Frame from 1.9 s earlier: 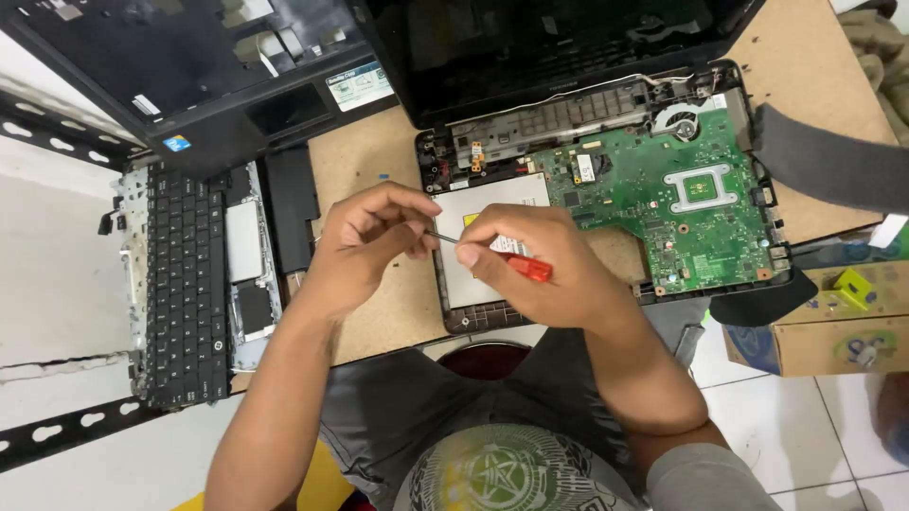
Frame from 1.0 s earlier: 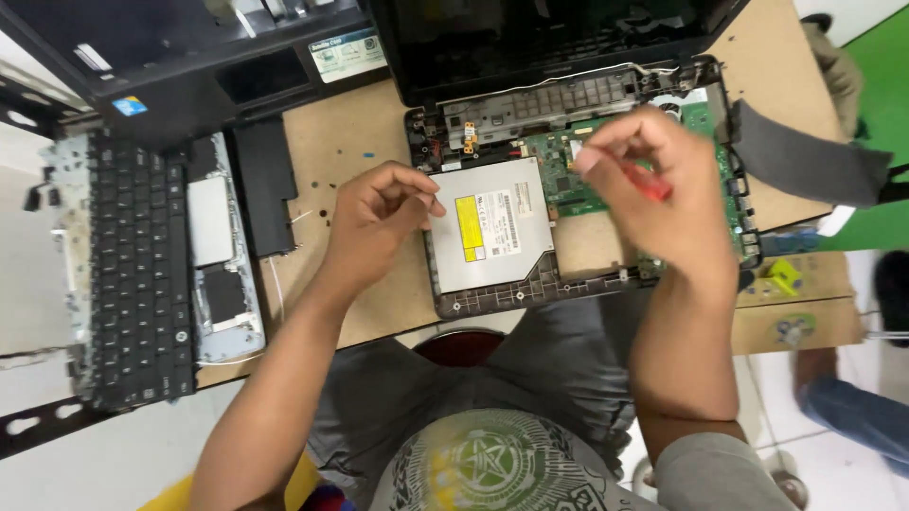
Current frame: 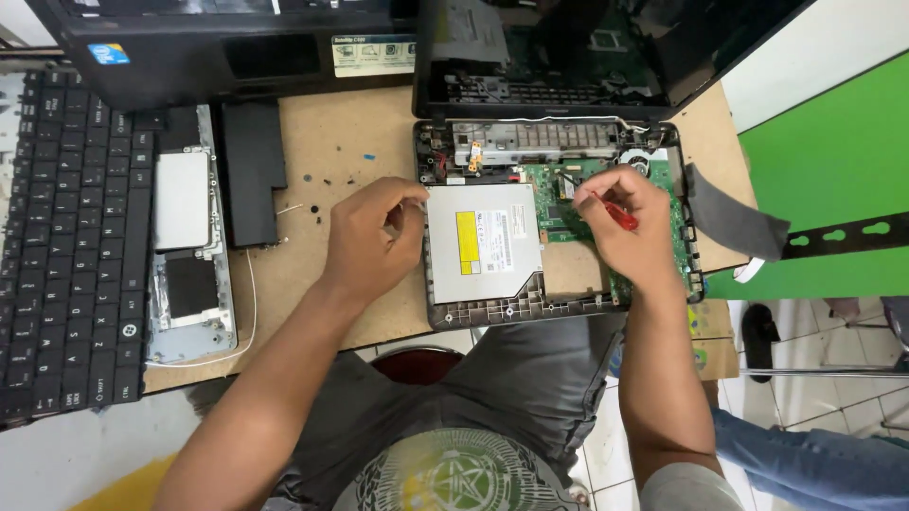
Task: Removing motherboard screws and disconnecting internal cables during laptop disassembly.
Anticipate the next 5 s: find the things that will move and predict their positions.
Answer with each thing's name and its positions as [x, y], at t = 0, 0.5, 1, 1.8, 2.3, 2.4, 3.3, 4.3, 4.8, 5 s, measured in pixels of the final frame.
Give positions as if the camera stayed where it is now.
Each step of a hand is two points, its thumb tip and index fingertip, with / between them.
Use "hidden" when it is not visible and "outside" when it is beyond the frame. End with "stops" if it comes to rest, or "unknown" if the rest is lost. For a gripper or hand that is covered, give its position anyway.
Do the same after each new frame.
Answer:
red-handled screwdriver: [612, 210] [503, 211] [445, 212] [460, 222] [511, 155] [505, 156] [538, 136] [531, 144] [536, 145] [529, 153]
small orange circuit board with ribbon cable: [474, 156] [474, 156] [474, 156] [474, 156] [474, 156] [471, 158] [493, 153] [488, 151] stops
left hand: [409, 197]/[429, 196] [396, 187]/[392, 145] [358, 168]/[351, 127] [366, 178]/[378, 156] [376, 183]/[390, 167] [374, 184]/[389, 170] [381, 184]/[399, 176] [426, 130]/[446, 117] [435, 148]/[454, 140] [442, 158]/[461, 143]
right hand: [582, 195]/[578, 193] [468, 210]/[464, 198] [416, 214]/[409, 208] [430, 216]/[416, 218] [486, 156]/[479, 146] [483, 158]/[471, 147] [505, 142]/[502, 131] [504, 142]/[501, 135] [509, 137]/[503, 137] [501, 141]/[495, 147]

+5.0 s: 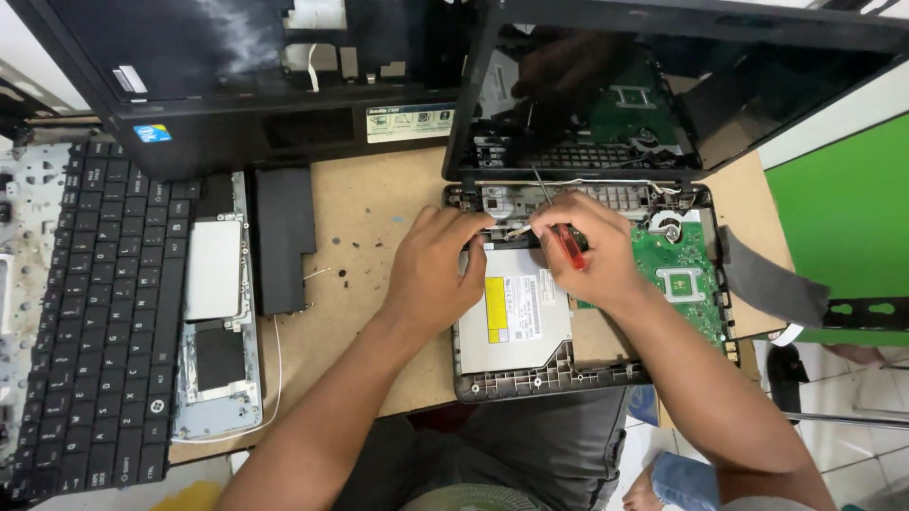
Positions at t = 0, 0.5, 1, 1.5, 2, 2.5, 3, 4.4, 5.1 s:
red-handled screwdriver: [564, 237] [549, 246] [538, 245] [537, 241] [537, 244] [556, 235] [592, 243] [634, 243] [646, 235]
left hand: [473, 238]/[494, 224] [479, 245]/[496, 228] [469, 240]/[484, 219] [450, 224]/[465, 207] [443, 220]/[460, 206] [441, 220]/[458, 206] [454, 221]/[455, 209] [415, 240]/[423, 229] [499, 243]/[486, 248]
right hand: [534, 223]/[529, 230] [525, 231]/[515, 234] [518, 230]/[507, 226] [517, 233]/[509, 223] [514, 234]/[505, 226] [533, 223]/[520, 223] [563, 215]/[542, 216] [593, 218]/[594, 221] [618, 202]/[614, 208]

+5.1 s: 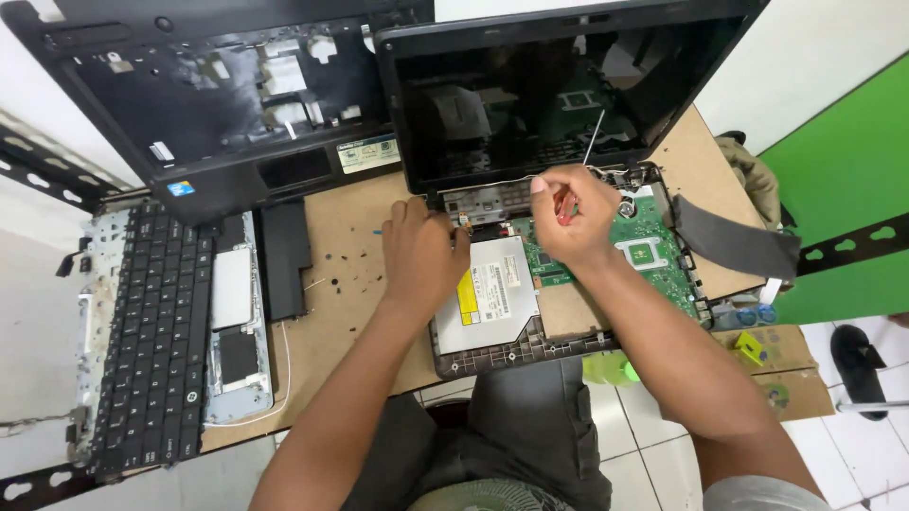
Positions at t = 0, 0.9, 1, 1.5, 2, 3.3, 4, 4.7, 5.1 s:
red-handled screwdriver: [568, 203] [566, 198] [563, 199] [537, 207] [540, 202] [520, 214] stops
small orange circuit board with ribbon cable: [466, 224] [473, 211] [474, 210] [482, 212] [486, 201] [488, 200] [487, 202] [479, 204] [480, 204]
left hand: [458, 235]/[449, 241] [478, 227]/[481, 220] [474, 222]/[474, 211] [463, 220]/[478, 209] [469, 206]/[482, 195] [477, 204]/[482, 209] [478, 220]/[486, 201] [456, 215]/[464, 199] [469, 229]/[473, 215]
right hand: [537, 179]/[537, 185] [533, 178]/[533, 187] [530, 178]/[530, 188] [504, 196]/[505, 203] [509, 185]/[507, 195] [503, 210]/[491, 205] [504, 213]/[487, 201] [499, 210]/[490, 212] [499, 208]/[489, 212]

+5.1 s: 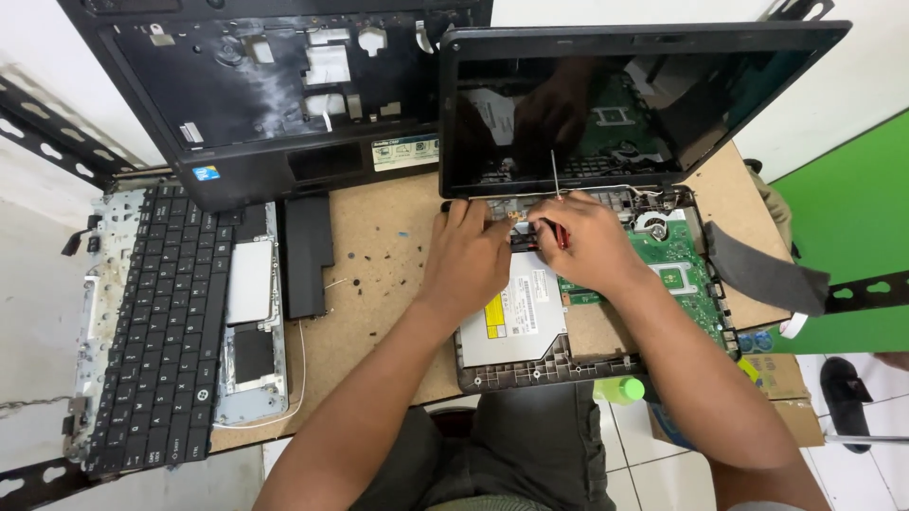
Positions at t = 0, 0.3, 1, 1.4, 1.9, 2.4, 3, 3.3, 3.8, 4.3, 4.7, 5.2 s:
red-handled screwdriver: [558, 230] [557, 231] [558, 231] [564, 226] [558, 229] [555, 232] [569, 227] [559, 230] [593, 229] [814, 267] [794, 329] [672, 329]
left hand: [504, 241]/[509, 226] [502, 243]/[510, 230] [513, 246]/[515, 222] [512, 247]/[512, 224] [512, 246]/[513, 223] [513, 246]/[512, 221] [513, 247]/[512, 222] [513, 249]/[511, 224] [504, 239]/[505, 219] [501, 227]/[505, 211] [469, 245]/[471, 228] [332, 295]/[343, 282]
right hand: [539, 222]/[528, 226] [537, 224]/[530, 228] [536, 224]/[528, 223] [543, 216]/[527, 214] [538, 222]/[523, 218] [529, 229]/[523, 222] [555, 214]/[543, 215] [545, 227]/[533, 227] [576, 206]/[555, 213] [749, 212]/[792, 205] [790, 300]/[761, 269] [669, 314]/[634, 295]

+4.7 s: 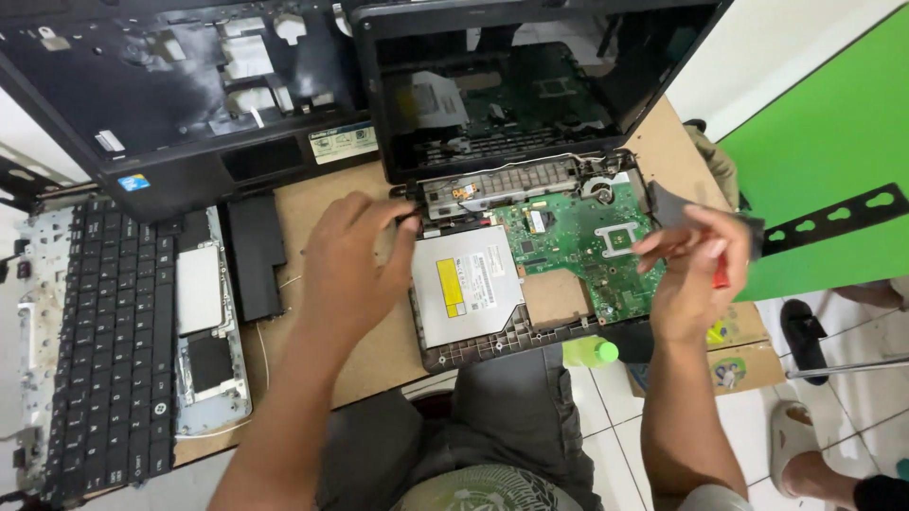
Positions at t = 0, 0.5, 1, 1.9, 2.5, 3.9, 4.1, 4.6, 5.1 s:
red-handled screwdriver: [720, 270] [618, 285] [606, 291] [669, 260] [610, 177] [623, 174] [622, 175] [623, 175] [637, 170]
left hand: [410, 225]/[411, 208] [283, 291]/[294, 277] [337, 294]/[338, 286] [346, 292]/[344, 289] [353, 291]/[358, 290] [347, 292]/[358, 279] [324, 280]/[335, 264] [352, 293]/[354, 281] [360, 284]/[366, 281]
right hand: [713, 242]/[688, 217] [612, 271]/[582, 257] [590, 266]/[568, 268] [642, 229]/[639, 211] [597, 180]/[589, 176] [604, 175]/[602, 178] [602, 176]/[601, 182] [603, 176]/[600, 183] [615, 176]/[612, 176]

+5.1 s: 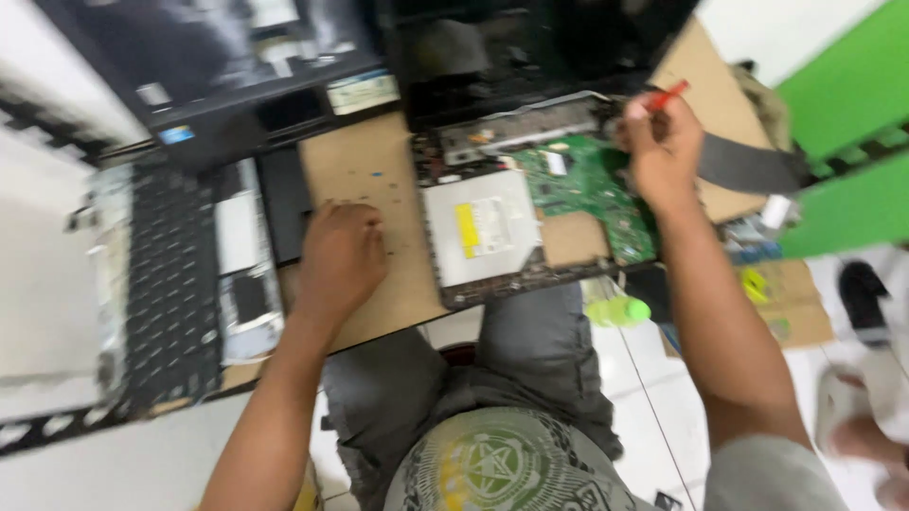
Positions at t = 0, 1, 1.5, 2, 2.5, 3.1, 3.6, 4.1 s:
red-handled screwdriver: [659, 101] [556, 297] [552, 306] [541, 302] [541, 298] [606, 199] [582, 76] [559, 89]
tiny black screw: hidden [479, 290] [480, 303] [476, 300] [479, 299] [495, 177] [507, 87] hidden
left hand: [378, 224]/[384, 222] [473, 288]/[466, 281] [472, 304]/[466, 298] [465, 301]/[466, 296] [472, 303]/[471, 292] [485, 204]/[468, 179] [532, 174]/[485, 138] [525, 176]/[484, 135]
right hand: [635, 109]/[632, 109] [529, 298]/[521, 294] [523, 312]/[521, 306] [516, 307]/[513, 300] [519, 303]/[516, 296] [581, 195]/[580, 184] [559, 74]/[556, 71] [534, 89]/[534, 87]

